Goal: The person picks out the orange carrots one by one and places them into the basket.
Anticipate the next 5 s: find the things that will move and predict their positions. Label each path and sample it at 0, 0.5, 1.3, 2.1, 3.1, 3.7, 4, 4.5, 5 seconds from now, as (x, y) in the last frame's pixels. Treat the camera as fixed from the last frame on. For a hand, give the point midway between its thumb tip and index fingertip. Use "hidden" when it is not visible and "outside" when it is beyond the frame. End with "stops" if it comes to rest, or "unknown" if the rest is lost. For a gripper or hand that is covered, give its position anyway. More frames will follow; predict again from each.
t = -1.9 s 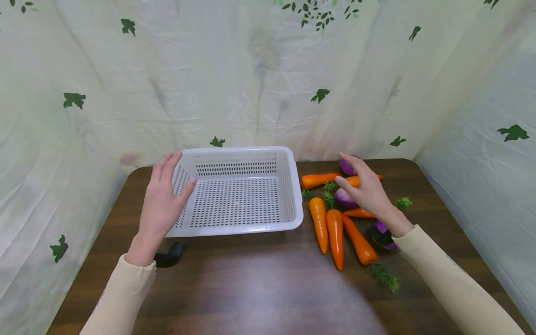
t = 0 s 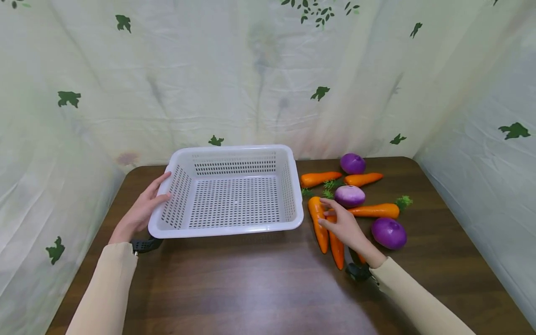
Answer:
white plastic basket: (229, 193) (223, 200) (222, 202) (223, 206) stops
light orange carrot: (318, 221) (317, 221) (317, 219) (322, 214) (296, 182) (252, 181) (230, 188) (205, 204) (194, 212)
left hand: (164, 182) (158, 187) (154, 190) stops
right hand: (311, 209) (308, 212) (303, 211) (312, 203) (286, 169) (242, 168) (219, 175) (192, 191) (182, 200)

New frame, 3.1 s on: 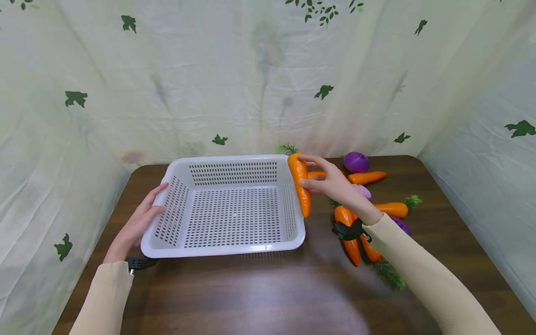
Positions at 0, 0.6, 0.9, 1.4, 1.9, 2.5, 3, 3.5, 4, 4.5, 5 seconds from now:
light orange carrot: (301, 182) (256, 182) (234, 188) (209, 205) (198, 213) (191, 219) stops
right hand: (291, 169) (246, 168) (223, 176) (196, 192) (186, 201) (187, 206) (197, 193) (208, 179) (241, 164) (273, 164) (296, 172)

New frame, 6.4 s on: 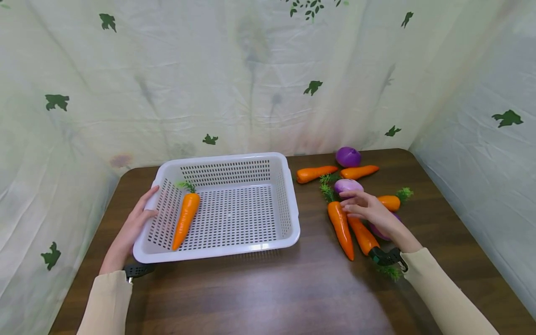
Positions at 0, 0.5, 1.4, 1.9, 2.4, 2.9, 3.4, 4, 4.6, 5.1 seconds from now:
deep orange carrot: (341, 228) (339, 227) (330, 230) (328, 224) (327, 205) (301, 195) (275, 193) (254, 195) (227, 200) (211, 211)
right hand: (335, 200) (331, 208) (316, 214) (315, 208) (315, 185) (290, 176) (264, 173) (242, 176) (217, 182) (199, 191)

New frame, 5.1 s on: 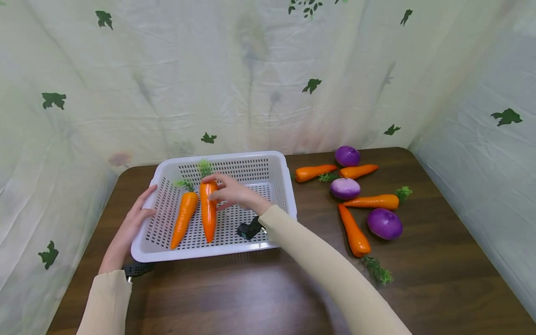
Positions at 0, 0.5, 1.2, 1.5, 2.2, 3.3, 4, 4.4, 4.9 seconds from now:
deep orange carrot: (209, 210) (202, 214) (199, 218) (200, 219) stops
right hand: (197, 190) (191, 196) (188, 201) (191, 204) (198, 196) (246, 159) (285, 151) (297, 157) (300, 167)

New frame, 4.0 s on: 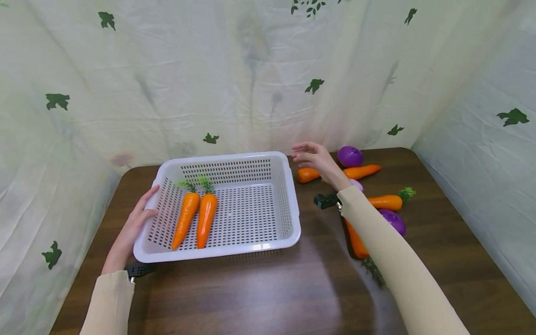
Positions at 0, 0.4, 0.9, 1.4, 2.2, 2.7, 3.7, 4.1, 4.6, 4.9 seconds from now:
orange carrot with leafy top: (315, 173) (315, 173) (315, 173) (315, 174) (316, 165) (317, 154) (310, 164) (293, 169) (270, 180) (261, 186)
right hand: (287, 152) (300, 157) (302, 167) (299, 173) (300, 163) (303, 150) (300, 147) (285, 152) (260, 162) (250, 166)

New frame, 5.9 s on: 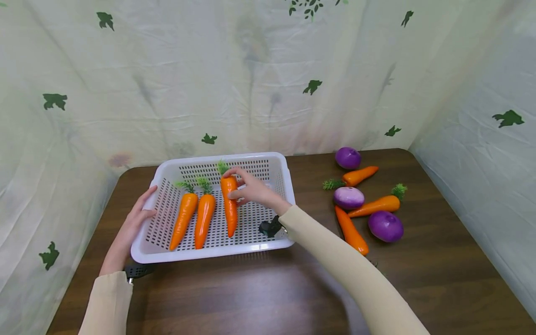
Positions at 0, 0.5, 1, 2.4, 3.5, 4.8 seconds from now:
orange carrot with leafy top: (230, 204) (226, 208) (223, 211) (224, 217) stops
right hand: (218, 186) (213, 191) (210, 195) (229, 186) (308, 163) (343, 177)

